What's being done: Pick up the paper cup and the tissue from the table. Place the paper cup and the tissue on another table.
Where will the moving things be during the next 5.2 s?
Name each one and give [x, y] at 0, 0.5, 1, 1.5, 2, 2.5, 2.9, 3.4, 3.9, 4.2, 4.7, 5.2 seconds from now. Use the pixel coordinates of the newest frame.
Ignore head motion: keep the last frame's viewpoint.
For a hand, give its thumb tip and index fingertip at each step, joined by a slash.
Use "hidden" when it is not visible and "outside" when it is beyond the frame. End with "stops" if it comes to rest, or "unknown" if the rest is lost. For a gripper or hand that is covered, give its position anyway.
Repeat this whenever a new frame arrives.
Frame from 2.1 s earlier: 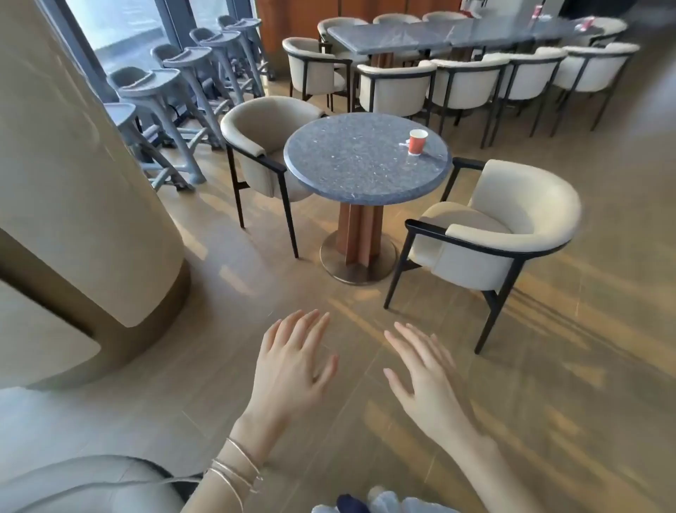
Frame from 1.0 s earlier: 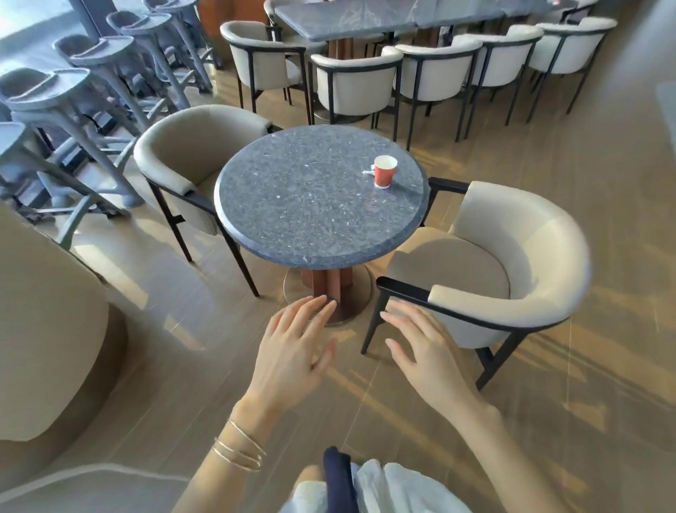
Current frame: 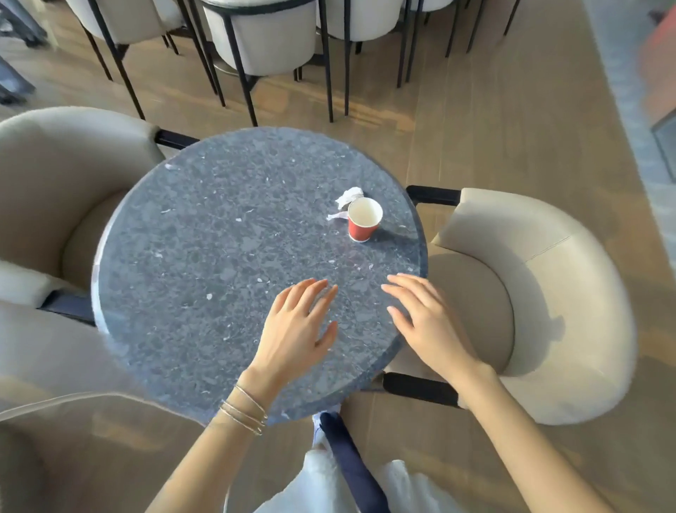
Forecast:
red paper cup: [363, 219] [363, 219] [363, 219] [396, 251] [472, 352] outside outside outside outside outside outside outside
small crumpled white tissue: [348, 200] [348, 200] [348, 200] [363, 265] [390, 357] outside outside outside outside outside outside outside
left hand: [333, 320]/[331, 290] [331, 239]/[332, 216] [347, 214]/[352, 196] [346, 274]/[357, 265] [380, 358]/[396, 352] outside outside outside outside outside outside outside
right hand: [393, 306]/[387, 285] [374, 226]/[372, 212] [367, 233]/[370, 224] [402, 262]/[404, 262] [478, 372]/[481, 371] outside outside outside outside outside outside outside

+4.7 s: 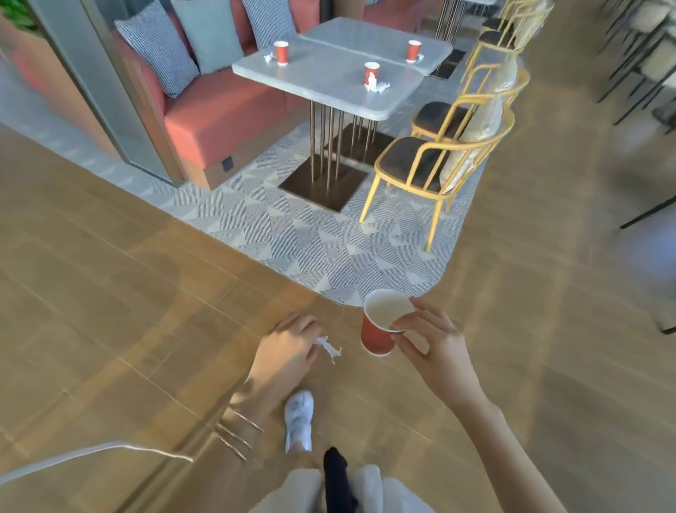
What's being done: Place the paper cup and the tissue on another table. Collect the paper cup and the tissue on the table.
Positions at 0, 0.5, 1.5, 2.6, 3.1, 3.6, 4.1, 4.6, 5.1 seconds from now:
red paper cup: [386, 320] [357, 160] [369, 66] [374, 39] [375, 44] [370, 61] [378, 55] [395, 61] [404, 63]
small crumpled white tissue: [328, 347] [305, 184] [337, 87] [352, 61] [359, 67] [359, 75] [352, 83] [356, 83] hidden
red paper cup: [372, 73] [372, 73] [372, 73] [372, 73] [372, 73] [372, 73] [372, 68] [391, 74] [398, 76]
left hand: [310, 361]/[322, 348] [297, 194]/[305, 186] [333, 90]/[337, 87] [346, 64]/[351, 59] [354, 69]/[358, 67] [352, 80]/[357, 75] [348, 91]/[353, 85] [352, 88]/[356, 84] [379, 78]/[383, 76]
right hand: [396, 336]/[397, 331] [366, 175]/[366, 168] [374, 76]/[375, 71] [377, 48]/[377, 44] [378, 51]/[377, 48] [372, 68]/[371, 66] [378, 65]/[378, 62] [390, 71]/[397, 62] [398, 72]/[409, 61]

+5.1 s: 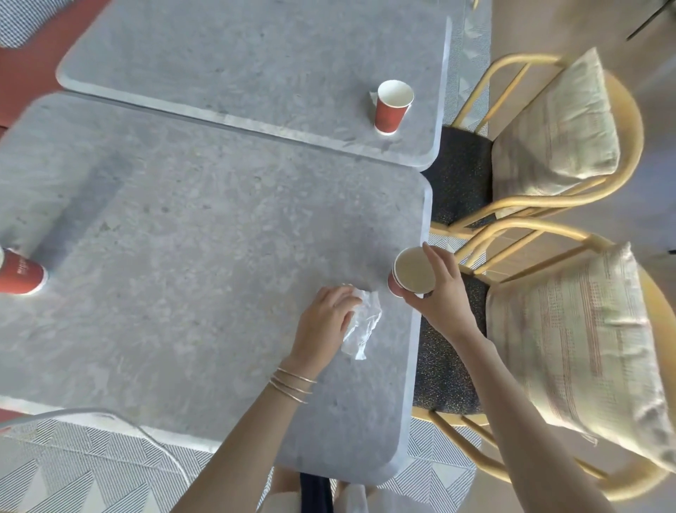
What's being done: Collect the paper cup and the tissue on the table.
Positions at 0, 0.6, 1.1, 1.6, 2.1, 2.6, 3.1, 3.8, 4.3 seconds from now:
red paper cup: [414, 271] [395, 276] [313, 314] [177, 371] [38, 336] outside outside outside outside
red paper cup: [395, 283] hidden hidden hidden [30, 355] outside hidden hidden hidden
large crumpled white tissue: [360, 322] [346, 320] [277, 365] [141, 400] [39, 372] outside outside outside outside
left hand: [346, 315]/[358, 304] [335, 349]/[353, 328] [265, 403]/[275, 370] [110, 451]/[116, 429] outside/[3, 387] outside outside outside outside
right hand: [399, 289]/[424, 244] [382, 299]/[399, 251] [305, 341]/[311, 282] [164, 407]/[178, 336] [26, 377]/[42, 298] outside outside outside outside

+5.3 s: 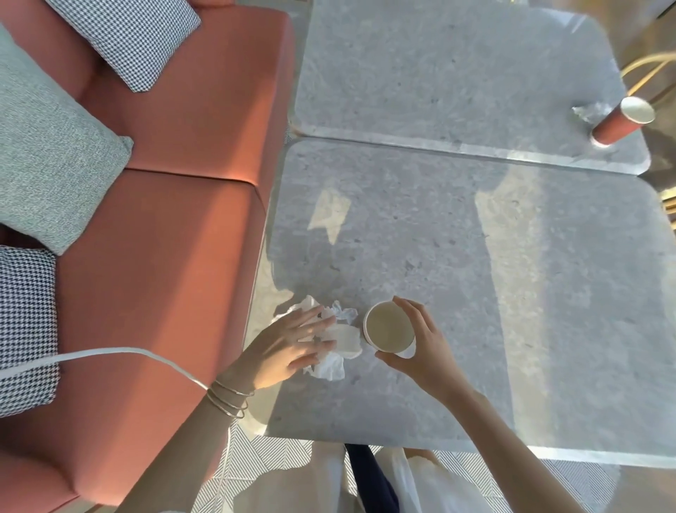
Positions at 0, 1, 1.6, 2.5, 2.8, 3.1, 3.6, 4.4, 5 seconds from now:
red paper cup: [389, 327] [420, 352] [426, 359] [440, 363] [442, 373] [440, 375] [456, 383] outside outside
large crumpled white tissue: [332, 347] [343, 353] [357, 352] [369, 345] [378, 343] [375, 345] [387, 349] [617, 453] outside
red paper cup: [371, 330] [399, 352] [404, 357] [417, 361] [420, 370] [417, 371] [430, 378] outside outside
crumpled white tissue: [325, 314] [321, 327] [351, 320] hidden hidden hidden hidden hidden hidden
left hand: [318, 355]/[336, 339] [296, 349]/[323, 330] [340, 327]/[353, 298] [359, 340]/[364, 333] [358, 347]/[362, 345] [357, 367]/[367, 345] [372, 356]/[384, 344] [619, 467]/[638, 450] outside
right hand: [373, 352]/[392, 297] [404, 379]/[425, 322] [406, 384]/[429, 328] [421, 387]/[447, 334] [420, 398]/[448, 343] [419, 399]/[447, 345] [433, 406]/[464, 352] outside outside

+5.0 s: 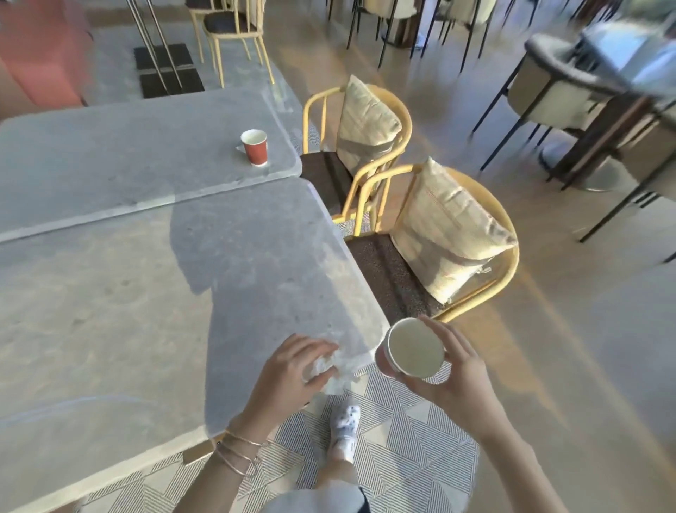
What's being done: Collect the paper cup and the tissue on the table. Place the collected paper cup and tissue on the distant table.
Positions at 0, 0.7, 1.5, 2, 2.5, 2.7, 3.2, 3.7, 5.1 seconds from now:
red paper cup: [413, 349] [416, 191] [589, 142] [591, 115] [528, 68] [496, 62] [424, 32] [373, 48] [259, 100]
large crumpled white tissue: [325, 368] [357, 231] [523, 173] [539, 148] [499, 103] [481, 96] [427, 81] [388, 99] [271, 141]
red paper cup: [386, 358] [398, 202] [574, 152] [582, 125] [524, 77] [495, 72] [427, 43] [380, 58] hidden
left hand: [337, 366]/[338, 347] [357, 234]/[355, 223] [528, 178]/[520, 166] [540, 154]/[536, 141] [501, 106]/[496, 95] [485, 98]/[476, 94] [431, 86]/[425, 77] [393, 101]/[386, 97] [276, 144]/[266, 141]
right hand: [398, 378]/[418, 316] [407, 205]/[415, 171] [591, 153]/[577, 130] [593, 129]/[582, 104] [533, 80]/[519, 58] [503, 73]/[486, 53] [433, 43]/[414, 24] [386, 55]/[359, 43] [273, 108]/[246, 96]

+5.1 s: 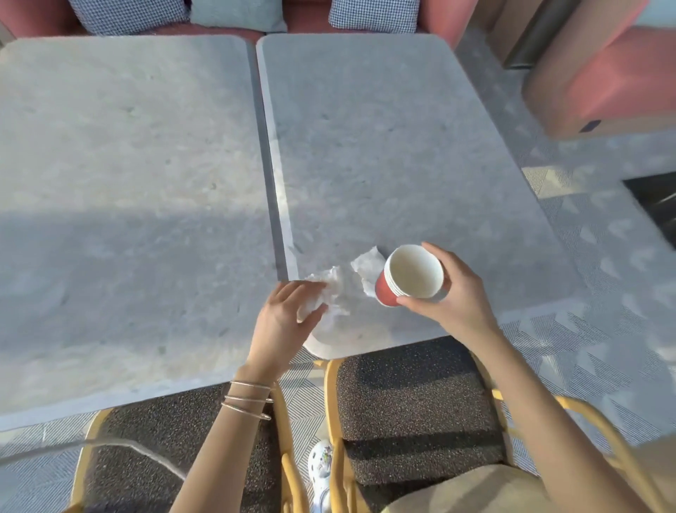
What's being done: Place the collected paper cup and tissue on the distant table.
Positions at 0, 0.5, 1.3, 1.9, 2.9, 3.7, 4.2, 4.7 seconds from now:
red paper cup: [413, 273] [444, 283] outside hidden hidden hidden hidden hidden
large crumpled white tissue: [326, 295] [378, 277] outside outside hidden hidden hidden hidden
red paper cup: [389, 289] [422, 296] outside hidden hidden hidden hidden hidden
folded white tissue: [368, 269] [388, 270] outside outside hidden hidden hidden hidden
left hand: [322, 306]/[323, 286] [377, 289]/[379, 272] outside unknown
right hand: [395, 302]/[419, 246] [425, 308]/[451, 262] outside/[472, 508] unknown

